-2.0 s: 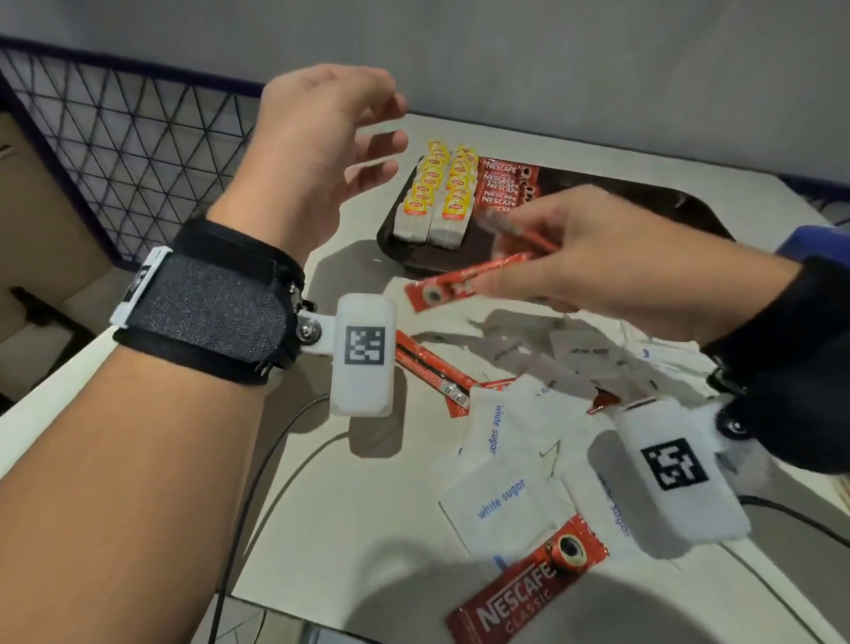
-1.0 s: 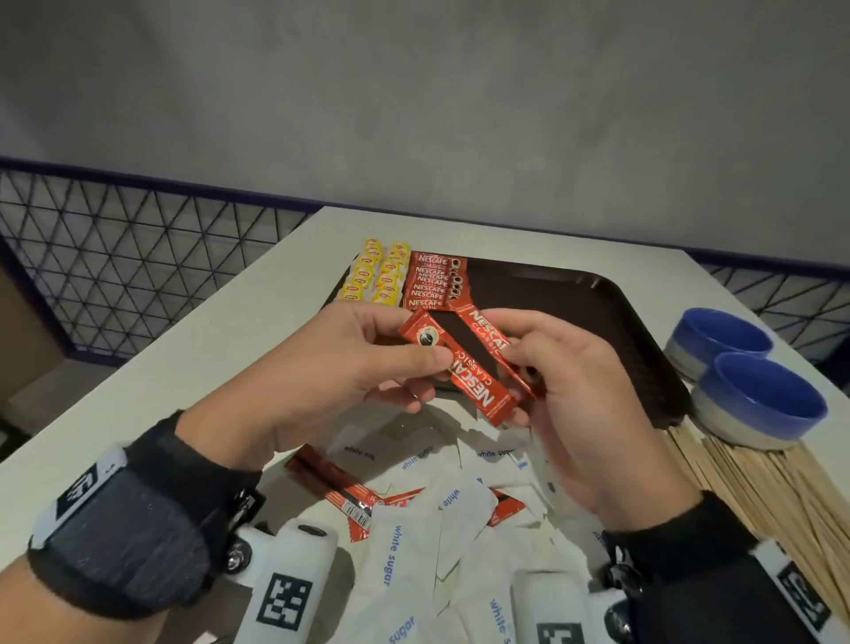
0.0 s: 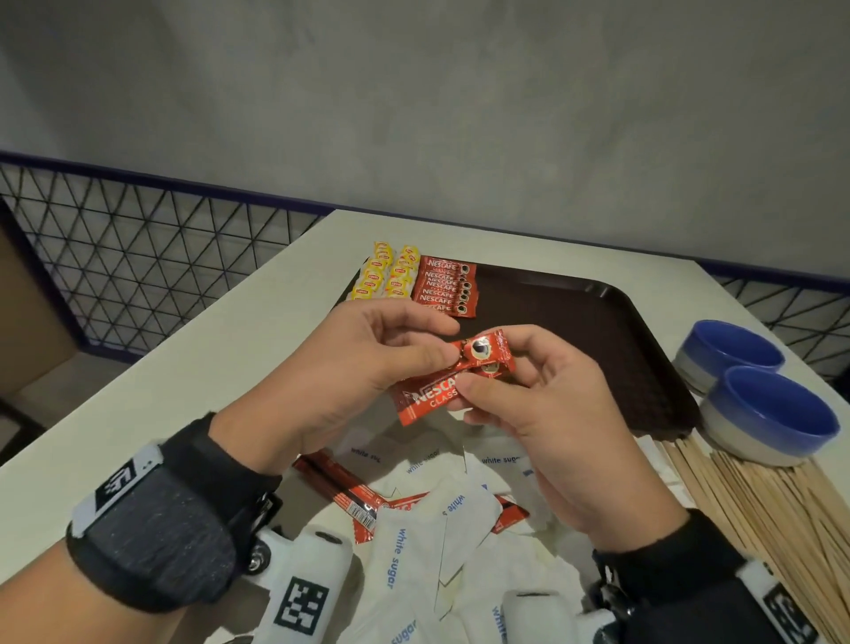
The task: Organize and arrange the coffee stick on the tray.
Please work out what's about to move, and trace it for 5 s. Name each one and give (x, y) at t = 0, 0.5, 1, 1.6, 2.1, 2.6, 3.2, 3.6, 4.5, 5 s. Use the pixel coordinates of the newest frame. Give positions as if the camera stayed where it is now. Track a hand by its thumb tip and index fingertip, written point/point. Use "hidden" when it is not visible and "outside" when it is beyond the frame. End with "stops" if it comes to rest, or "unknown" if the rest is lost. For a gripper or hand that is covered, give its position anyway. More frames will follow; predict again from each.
red Nescafe coffee stick: (432, 377) (452, 368) (472, 359) (469, 356) (474, 357) (471, 370) (441, 354) (454, 312) (446, 324) (444, 326)
red Nescafe coffee stick: (457, 376) (462, 342) (469, 332) (473, 335) (475, 329) (471, 341) (445, 331) (459, 296) (451, 311) (445, 305)
left hand: (453, 358)/(459, 333) (452, 343)/(453, 326) (445, 337)/(451, 308) (434, 327)/(456, 313) (442, 353)/(438, 279) (445, 356)/(442, 285) (429, 341)/(427, 290) (346, 249)/(336, 227) (339, 256)/(336, 242) (343, 263)/(340, 249)
right hand: (464, 381)/(471, 348) (495, 341)/(489, 337) (508, 336)/(500, 342) (509, 339)/(504, 325) (515, 328)/(510, 321) (511, 336)/(501, 328) (453, 355)/(452, 346) (471, 309)/(480, 312) (464, 310)/(459, 308) (446, 315)/(435, 311)

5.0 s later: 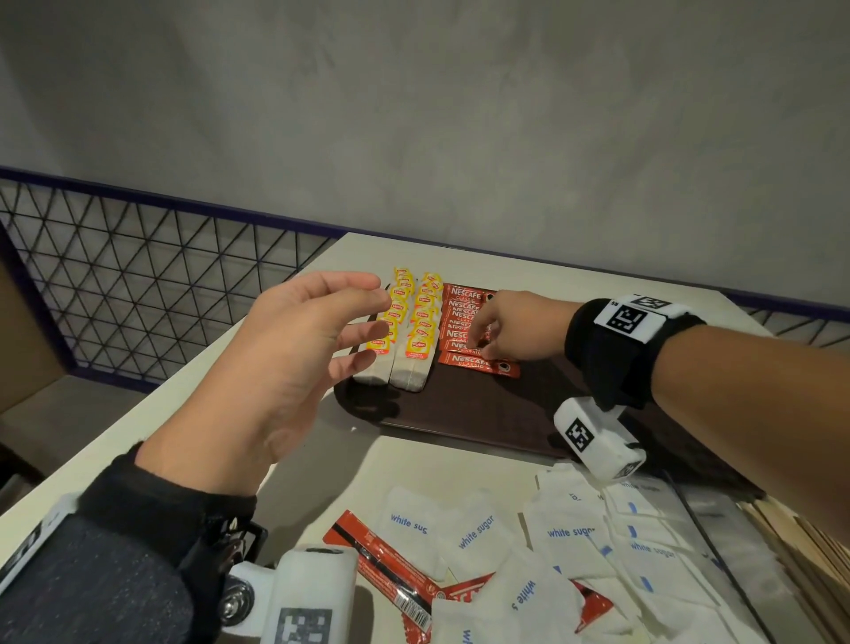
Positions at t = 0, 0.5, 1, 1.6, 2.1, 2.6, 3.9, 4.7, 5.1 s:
red Nescafe coffee stick: (469, 587) (469, 587) (469, 587) (469, 587) (469, 587) (469, 587) (393, 570) (508, 399) (506, 396)
red Nescafe coffee stick: (591, 605) (591, 605) (591, 605) (591, 605) (591, 605) (591, 605) (520, 533) (553, 358) (608, 348)
left hand: (387, 299)/(385, 284) (386, 297)/(384, 282) (388, 298)/(384, 283) (389, 301)/(387, 288) (386, 296)/(384, 284) (438, 314)/(433, 300) (449, 321)/(453, 320) (516, 376)/(513, 387) (471, 397)/(486, 353)
right hand: (479, 350)/(466, 346) (495, 344)/(515, 343) (500, 356)/(506, 340) (490, 345)/(498, 337) (483, 369)/(492, 362) (493, 429)/(488, 414) (486, 580)/(510, 546) (549, 428)/(549, 406) (620, 396)/(596, 356)

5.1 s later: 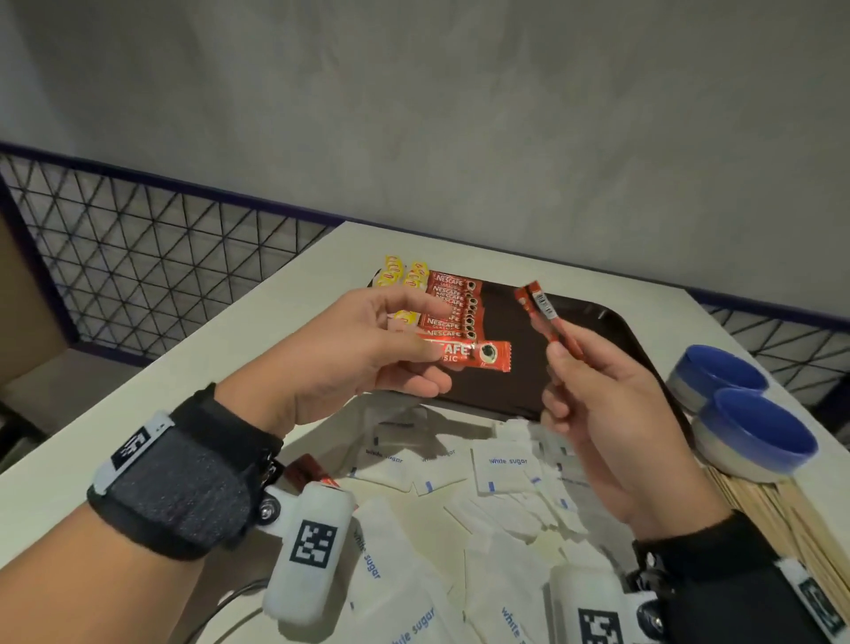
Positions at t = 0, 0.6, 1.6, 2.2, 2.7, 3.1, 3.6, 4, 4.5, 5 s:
red Nescafe coffee stick: (462, 353) (487, 368) (480, 389) (473, 340) (454, 347) (455, 348) (448, 344) (446, 350) (446, 339) (446, 347)
red Nescafe coffee stick: (549, 320) (505, 367) (487, 369) (476, 328) (456, 334) (455, 336) (448, 334) stops
red Nescafe coffee stick: (309, 473) (309, 473) (309, 473) (309, 473) (309, 473) (309, 473) (309, 473) (309, 473) (309, 473) (308, 491)
left hand: (434, 352)/(449, 319) (469, 359)/(470, 338) (463, 379)/(480, 338) (390, 274)/(380, 257) (372, 273)/(364, 258) (368, 276)/(364, 263) (369, 277)/(365, 267) (369, 276)/(362, 264) (360, 272)/(355, 262) (223, 223)/(218, 209)
right hand: (552, 356)/(535, 324) (504, 378)/(507, 348) (510, 383)/(516, 383) (496, 346)/(500, 341) (470, 355)/(468, 337) (459, 342)/(459, 331) (464, 360)/(469, 350) (466, 369)/(472, 360) (458, 354)/(462, 332) (285, 503)/(341, 467)

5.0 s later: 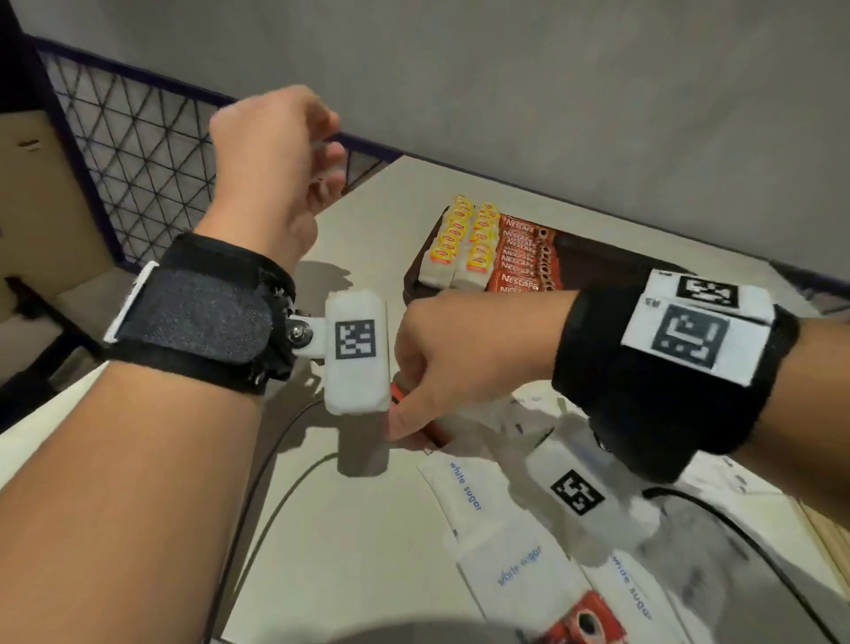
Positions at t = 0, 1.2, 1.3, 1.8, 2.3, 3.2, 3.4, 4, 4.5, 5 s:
red Nescafe coffee stick: (418, 418) outside outside (791, 411) (733, 319) (746, 312) (761, 336) (773, 354) (720, 306) (714, 280)
red Nescafe coffee stick: (579, 627) outside outside (657, 333) (647, 319) (696, 290) (680, 290) (687, 371) (671, 331) (661, 317)
left hand: (324, 121)/(321, 105) (386, 48)/(378, 50) (428, 27)/(420, 25) (616, 143)/(604, 183) (659, 289)/(664, 297) (663, 300)/(658, 281) (652, 278)/(658, 262) (669, 328)/(682, 317) (647, 302)/(640, 296) (631, 287)/(614, 280)
right hand: (381, 428)/(432, 401) outside/(530, 604) outside/(544, 591) (695, 381)/(683, 385) (699, 313)/(669, 344) (714, 323)/(685, 301) (755, 325)/(761, 305) (697, 337)/(687, 318) (696, 330)/(701, 320) (772, 313)/(740, 282)

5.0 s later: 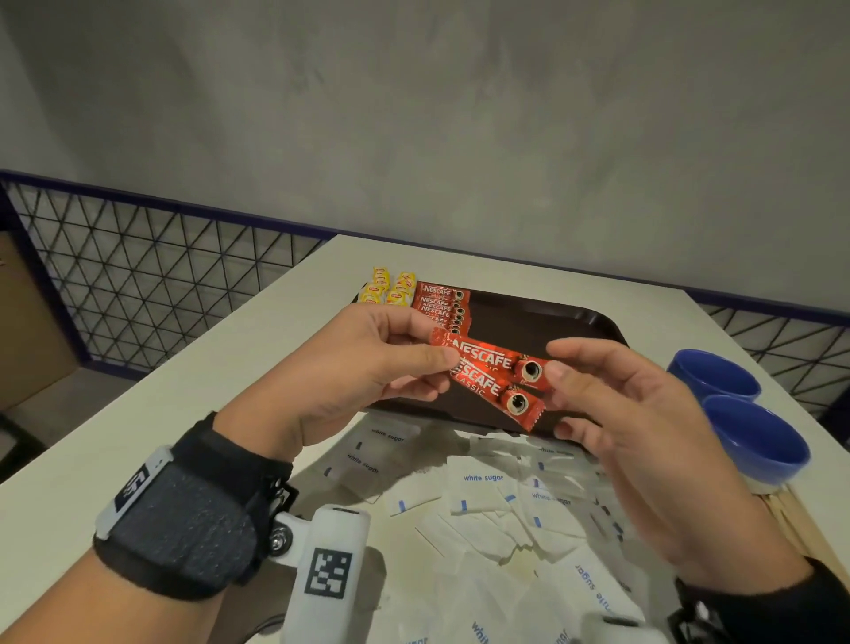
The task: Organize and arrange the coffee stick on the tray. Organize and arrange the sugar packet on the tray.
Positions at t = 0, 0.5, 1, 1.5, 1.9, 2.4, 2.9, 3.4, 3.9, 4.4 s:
red Nescafe coffee stick: (493, 359) (437, 312) (453, 367) (432, 365) (424, 366) (424, 362) (431, 371) stops
red Nescafe coffee stick: (487, 386) (437, 334) (449, 379) (431, 378) (424, 377) (422, 372) (429, 379) stops
white sugar packet: hidden hidden hidden hidden hidden (560, 625) (560, 625) (549, 635) outside outside
left hand: (456, 363)/(451, 355) (406, 319)/(406, 316) (348, 291)/(345, 282) (347, 286)/(348, 278) (348, 284)/(350, 281) (360, 289)/(362, 289) (456, 464)/(441, 461) outside/(447, 636) outside outside
right hand: (558, 377)/(546, 347) (420, 326)/(424, 316) (442, 375)/(450, 373) (419, 365)/(419, 351) (425, 378)/(430, 372) (427, 355)/(441, 352) (565, 620)/(544, 516) outside/(533, 564) outside outside

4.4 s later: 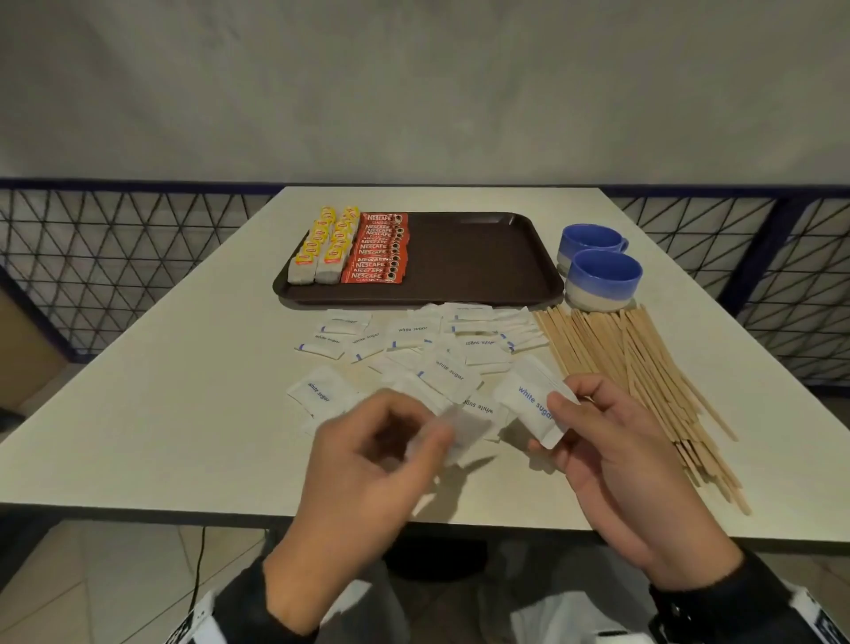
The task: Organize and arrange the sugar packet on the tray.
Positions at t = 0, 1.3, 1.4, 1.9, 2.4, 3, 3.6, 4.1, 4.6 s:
white sugar packet: (535, 400) (517, 440) (503, 448) (496, 472) (492, 423) (484, 428) (435, 170) hidden hidden
white sugar packet: (456, 430) (453, 449) (453, 453) (463, 455) (488, 415) (481, 421) (434, 166) hidden hidden
left hand: (447, 430)/(435, 443) (445, 415)/(468, 413) (451, 415)/(472, 407) (480, 446)/(475, 422) (465, 444)/(474, 420) (458, 440)/(475, 419) (281, 379)/(284, 373) unknown
right hand: (557, 398)/(557, 391) (519, 431)/(495, 411) (504, 446)/(484, 407) (491, 471)/(486, 440) (500, 432)/(506, 434) (497, 425)/(492, 411) (448, 169)/(452, 171) unknown

